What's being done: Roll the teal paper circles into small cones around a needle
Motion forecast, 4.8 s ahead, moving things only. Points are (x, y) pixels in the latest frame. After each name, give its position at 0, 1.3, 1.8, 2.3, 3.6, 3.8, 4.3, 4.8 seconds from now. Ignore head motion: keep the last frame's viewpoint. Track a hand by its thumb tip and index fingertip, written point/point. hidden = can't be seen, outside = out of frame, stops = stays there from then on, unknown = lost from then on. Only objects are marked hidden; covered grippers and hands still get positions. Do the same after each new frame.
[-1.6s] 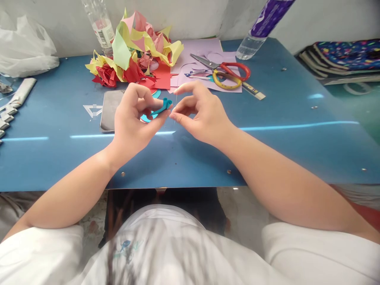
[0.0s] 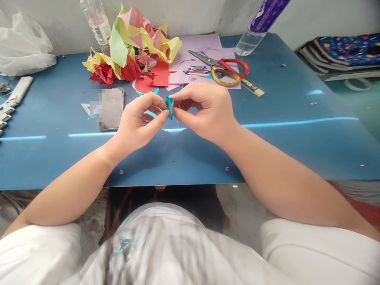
teal paper circle: (170, 106) (164, 110) (163, 109) (164, 109) (163, 109) (164, 110) stops
long thin needle: (179, 106) (175, 99) (179, 97) (177, 103) hidden hidden (168, 114) (172, 109)
left hand: (174, 116)/(163, 113) (170, 120)/(162, 107) (167, 119)/(159, 111) (167, 118)/(157, 106) (173, 122)/(166, 111) (173, 121)/(166, 111) (168, 124)/(166, 110) (172, 121)/(162, 114)
right hand: (173, 110)/(166, 110) (161, 116)/(167, 117) (166, 107)/(163, 106) (166, 107)/(174, 108) (167, 110)/(171, 108) (169, 111)/(172, 109) (162, 114)/(170, 111) (162, 113)/(169, 111)

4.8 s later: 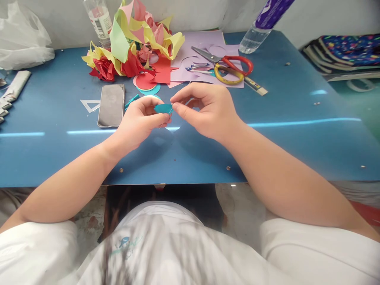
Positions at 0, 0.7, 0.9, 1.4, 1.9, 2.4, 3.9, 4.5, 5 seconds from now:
long thin needle: (174, 106) (178, 93) (178, 93) (176, 97) (175, 99) (175, 98) (174, 104) stops
left hand: (174, 118)/(164, 111) (172, 114)/(164, 113) (173, 115)/(165, 112) (174, 114)/(168, 106) (173, 117)/(166, 105) (172, 113)/(169, 104) (176, 121)/(166, 115) stops
right hand: (164, 110)/(171, 108) (162, 115)/(167, 112) (162, 114)/(167, 112) (165, 104)/(170, 100) (164, 108)/(170, 102) (167, 114)/(171, 98) (167, 115)/(173, 103) (164, 118)/(173, 104) (168, 113)/(168, 112)

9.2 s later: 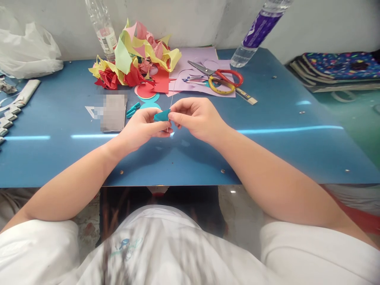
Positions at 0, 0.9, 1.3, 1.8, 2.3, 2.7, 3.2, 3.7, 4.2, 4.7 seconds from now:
teal paper circle: (162, 116) (162, 116) (161, 116) (163, 115) (166, 118) (164, 124) stops
long thin needle: (170, 112) (171, 110) (172, 110) (172, 112) (170, 110) (167, 112) (168, 116) (170, 121) (168, 119) (165, 113)
left hand: (178, 128)/(167, 124) (173, 124)/(166, 125) (172, 125)/(165, 126) (177, 125)/(166, 126) (170, 118)/(163, 121) (174, 117)/(167, 121) (172, 114)/(164, 118) (172, 114)/(165, 118) (175, 114)/(166, 119) (175, 113)/(161, 121)
right hand: (161, 120)/(168, 119) (163, 120)/(168, 118) (166, 118)/(169, 119) (164, 122)/(171, 119) (160, 121)/(173, 122) (155, 125)/(172, 126) (159, 122)/(171, 125) (158, 122)/(172, 124) (157, 123)/(172, 125) (156, 124)/(170, 127)

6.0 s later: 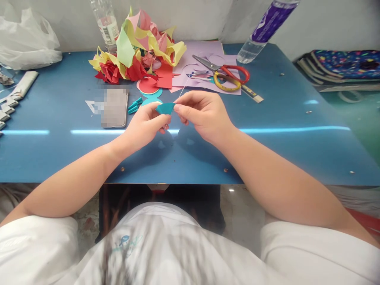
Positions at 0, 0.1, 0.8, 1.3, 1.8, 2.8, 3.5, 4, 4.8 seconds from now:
left hand: (172, 120)/(169, 121) (173, 120)/(169, 121) (175, 117)/(168, 120) (177, 118)/(167, 121) (175, 118)/(168, 121) (175, 118)/(167, 120) (175, 124)/(163, 125) (177, 123)/(161, 124) (183, 126)/(165, 124)
right hand: (166, 108)/(174, 110) (166, 108)/(173, 111) (163, 106)/(175, 115) (163, 108)/(176, 114) (164, 109)/(173, 114) (163, 113)/(171, 113) stops

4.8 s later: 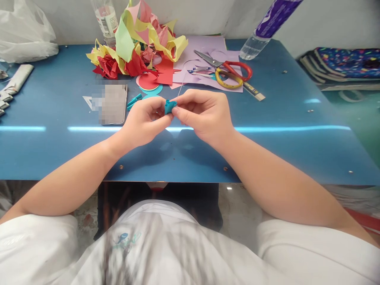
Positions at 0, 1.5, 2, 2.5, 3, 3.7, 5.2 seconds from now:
teal paper circle: (170, 106) (171, 100) (175, 98) (175, 100) (173, 101) (173, 105) (170, 99)
long thin needle: (179, 95) hidden (175, 113) hidden hidden hidden hidden
left hand: (184, 124)/(166, 121) (175, 114)/(161, 113) (180, 110)/(171, 110) (175, 108)/(172, 105) (176, 107)/(174, 99) (171, 108)/(171, 106) (178, 105)/(167, 95)
right hand: (163, 111)/(172, 109) (161, 108)/(174, 105) (164, 107)/(179, 105) (169, 107)/(176, 106) (168, 109)/(173, 106) (165, 108)/(174, 106) (167, 115)/(170, 113)

